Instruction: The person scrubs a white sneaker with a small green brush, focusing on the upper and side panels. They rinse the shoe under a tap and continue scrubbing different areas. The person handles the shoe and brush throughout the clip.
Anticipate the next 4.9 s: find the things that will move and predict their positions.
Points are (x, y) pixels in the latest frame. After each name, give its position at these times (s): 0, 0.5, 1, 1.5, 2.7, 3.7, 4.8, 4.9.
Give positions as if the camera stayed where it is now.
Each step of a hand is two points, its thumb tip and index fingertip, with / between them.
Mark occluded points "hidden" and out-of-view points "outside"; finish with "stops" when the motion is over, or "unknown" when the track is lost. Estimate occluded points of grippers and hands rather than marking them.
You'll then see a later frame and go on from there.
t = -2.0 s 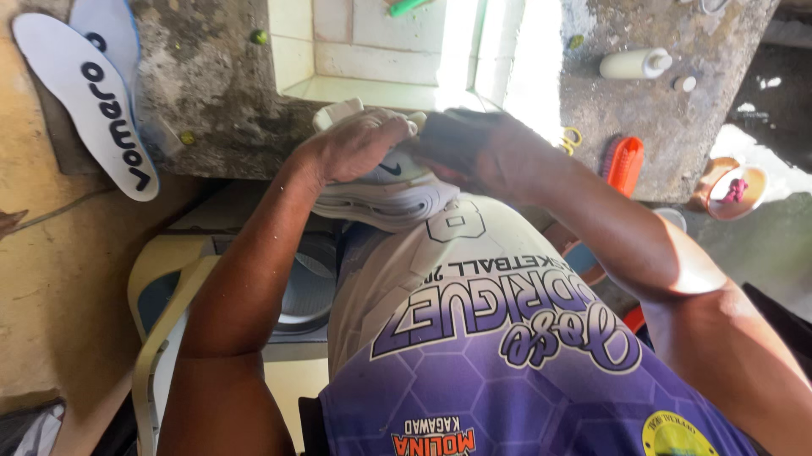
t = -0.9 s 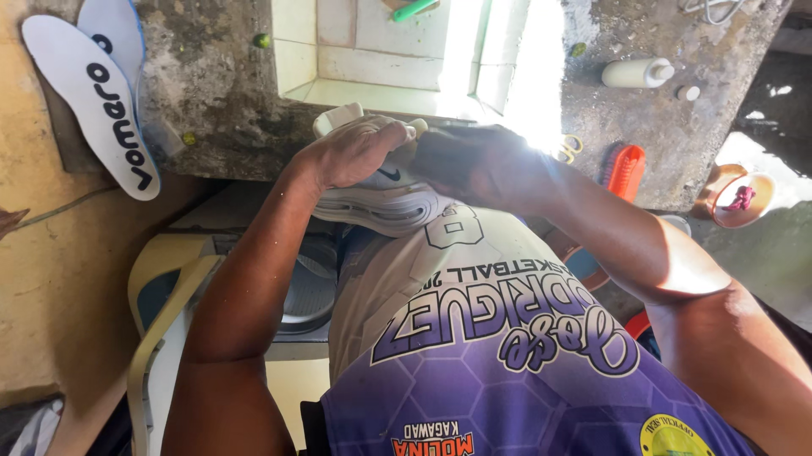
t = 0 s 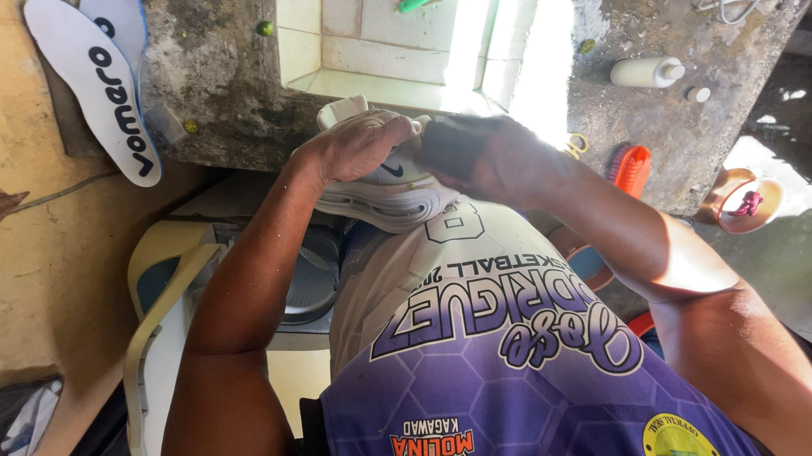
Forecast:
white sneaker: (386, 177) (385, 178) (385, 179) (395, 175) (395, 173) (417, 120) (428, 117) (427, 118)
small green lime half: hidden hidden hidden (446, 128) (487, 129) (441, 117) (441, 118) (450, 100)
left hand: (398, 137)/(402, 140) (399, 141)/(401, 145) (399, 142)/(402, 144) (406, 182)/(413, 172) (422, 134)/(384, 170) (403, 112)/(421, 126) (420, 119)/(434, 119) (418, 118)/(433, 121)
right hand: (434, 175)/(404, 146) (437, 174)/(398, 146) (434, 176)/(400, 150) (450, 122)/(446, 113) (503, 127)/(495, 114) (437, 124)/(449, 101) (447, 124)/(455, 104) (456, 110)/(457, 97)

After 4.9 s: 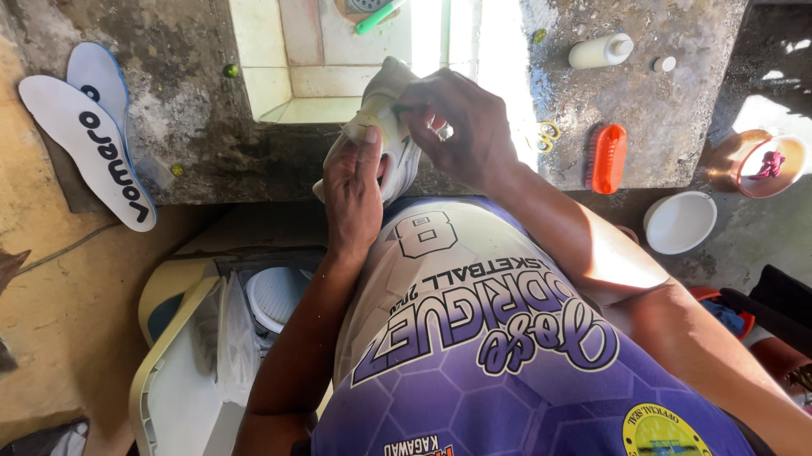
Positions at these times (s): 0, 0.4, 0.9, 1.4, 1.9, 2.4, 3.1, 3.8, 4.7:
white sneaker: (383, 130) (379, 127) (374, 126) (373, 126) (373, 121) (379, 117) (382, 111) stops
small green lime half: (397, 111) (390, 129) (385, 130) (386, 129) (387, 120) (396, 109) (402, 100) (407, 114) (413, 99)
left hand: (371, 133)/(392, 133) (369, 132)/(390, 124) (366, 126)/(393, 127) (364, 123)/(388, 124) (367, 129)/(388, 121) (374, 127)/(389, 125) (375, 126)/(392, 126) (374, 122)/(385, 114) (384, 134)/(396, 128)
right hand: (407, 120)/(401, 109) (396, 133)/(396, 111) (390, 130)/(388, 105) (394, 132)/(386, 110) (396, 127)/(392, 102) (403, 121)/(403, 98) (404, 111)/(407, 86) (408, 114)/(407, 81) (414, 111)/(419, 80)

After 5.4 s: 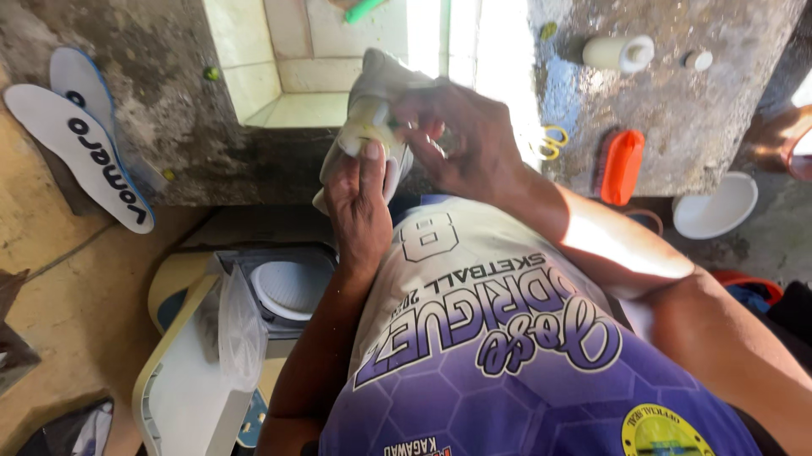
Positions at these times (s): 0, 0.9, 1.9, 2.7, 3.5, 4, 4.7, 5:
white sneaker: (370, 124) (374, 121) (361, 145) (363, 161) (343, 163) (343, 163) (343, 163) (374, 164)
small green lime half: (395, 124) (395, 122) (411, 137) (436, 145) (392, 105) (392, 103) (399, 103) (401, 98)
left hand: (372, 149)/(387, 139) (369, 144)/(380, 133) (357, 169)/(353, 146) (327, 117)/(328, 172) (350, 283)/(360, 265) (430, 445)/(459, 418) (348, 279)/(352, 228) (376, 153)/(363, 147)
right hand: (402, 135)/(403, 112) (401, 133)/(400, 114) (422, 136)/(420, 94) (451, 143)/(445, 106) (401, 113)/(395, 62) (403, 107)/(393, 64) (409, 105)/(402, 65) (411, 103)/(408, 65)

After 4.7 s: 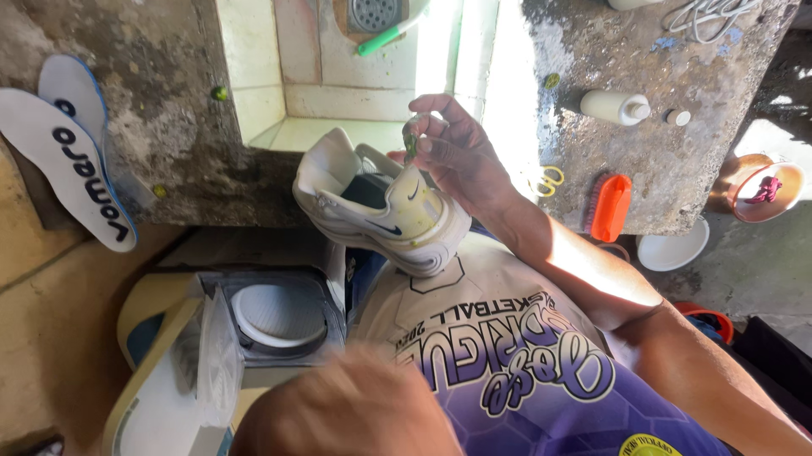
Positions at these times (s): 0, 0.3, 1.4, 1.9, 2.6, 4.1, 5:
white sneaker: (383, 203) (391, 202) (402, 207) (408, 201) (410, 201) (404, 201) (403, 201)
left hand: (395, 327)/(395, 275) (396, 192)/(380, 184) (446, 170)/(441, 183) (459, 155)/(445, 176) (469, 154)/(442, 178) (463, 151)/(436, 189) (465, 157)/(442, 190)
right hand: (420, 143)/(415, 105) (421, 141)/(420, 106) (457, 211)/(445, 197) (470, 214)/(448, 192) (466, 191)/(443, 177) (470, 205)/(446, 189) (469, 201)/(443, 186)

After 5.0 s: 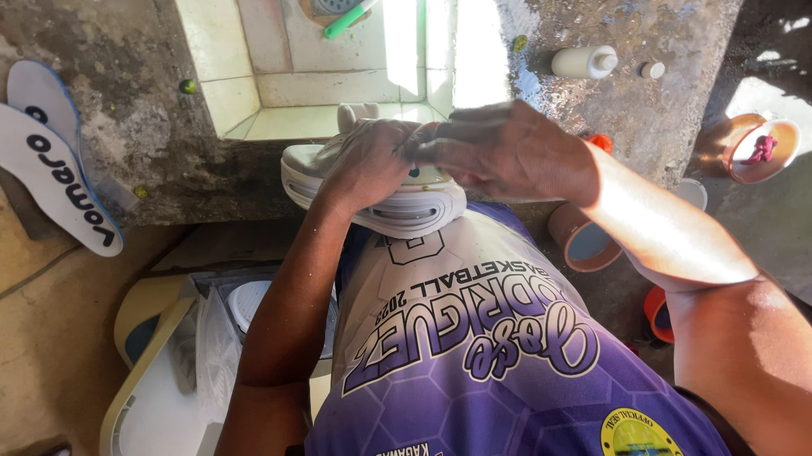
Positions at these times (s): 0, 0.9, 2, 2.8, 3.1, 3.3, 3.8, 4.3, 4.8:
left hand: (438, 129)/(421, 168) (437, 127)/(424, 165) (437, 128)/(429, 160) (437, 126)/(425, 162) (436, 126)/(421, 169) (436, 129)/(422, 170) (438, 132)/(429, 159) (438, 129)/(420, 172) (414, 193)/(408, 172)
right hand: (444, 174)/(412, 158) (453, 182)/(412, 161) (445, 173)/(420, 167) (448, 187)/(416, 171) (447, 177)/(422, 171) (444, 192)/(419, 175) (444, 184)/(420, 171) (440, 184)/(427, 173) (455, 132)/(451, 110)

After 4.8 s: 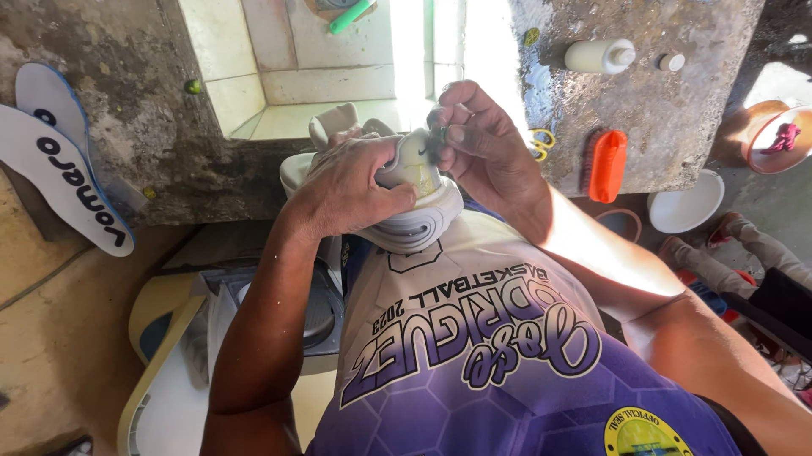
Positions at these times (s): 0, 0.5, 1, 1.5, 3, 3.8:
white sneaker: (387, 184) (386, 185) (380, 187) (367, 189) stops
small green lime half: (434, 142) (422, 150) (425, 132) (446, 112) hidden hidden
left hand: (410, 193)/(405, 171) (415, 181)/(404, 186) (402, 144)/(395, 175) (413, 193)/(391, 185) (403, 137)/(405, 128) (395, 133)/(404, 138)
right hand: (452, 132)/(449, 109) (437, 143)/(429, 111) (443, 129)/(434, 97) (460, 114)/(456, 86) (403, 184)/(372, 175) (403, 192)/(370, 180)

